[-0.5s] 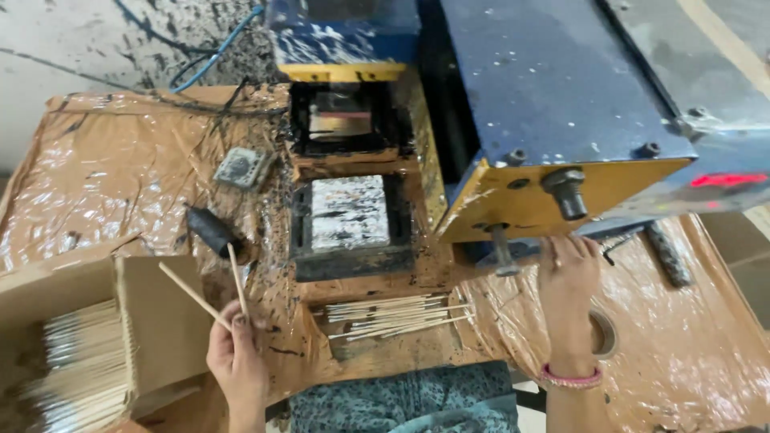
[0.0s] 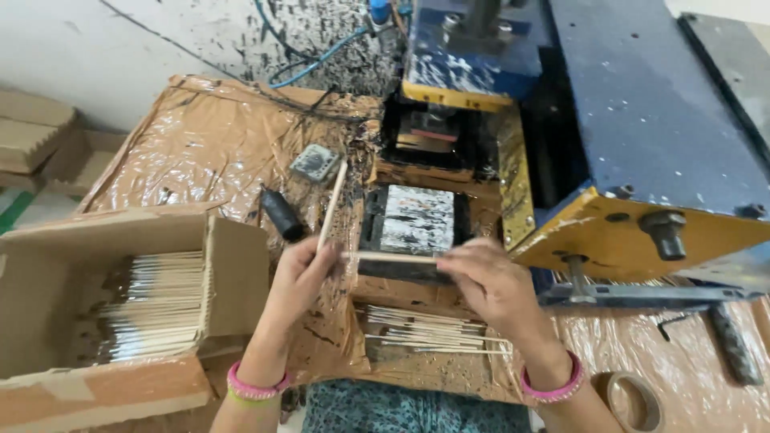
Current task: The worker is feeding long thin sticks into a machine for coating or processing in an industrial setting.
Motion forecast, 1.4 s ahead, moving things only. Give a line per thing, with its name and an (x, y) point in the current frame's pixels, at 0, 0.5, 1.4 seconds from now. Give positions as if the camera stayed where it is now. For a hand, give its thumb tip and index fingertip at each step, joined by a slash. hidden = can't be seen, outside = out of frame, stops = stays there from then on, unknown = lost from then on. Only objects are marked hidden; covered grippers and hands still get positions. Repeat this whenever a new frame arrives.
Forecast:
thin wooden stick: (391, 257) (396, 216) hidden
thin wooden stick: (332, 207) (328, 164) (434, 281)
left hand: (335, 245)/(342, 260) (354, 198)/(355, 215) (373, 275)/(379, 287)
right hand: (448, 273)/(440, 263) (459, 239)/(455, 220) (485, 291)/(479, 280)

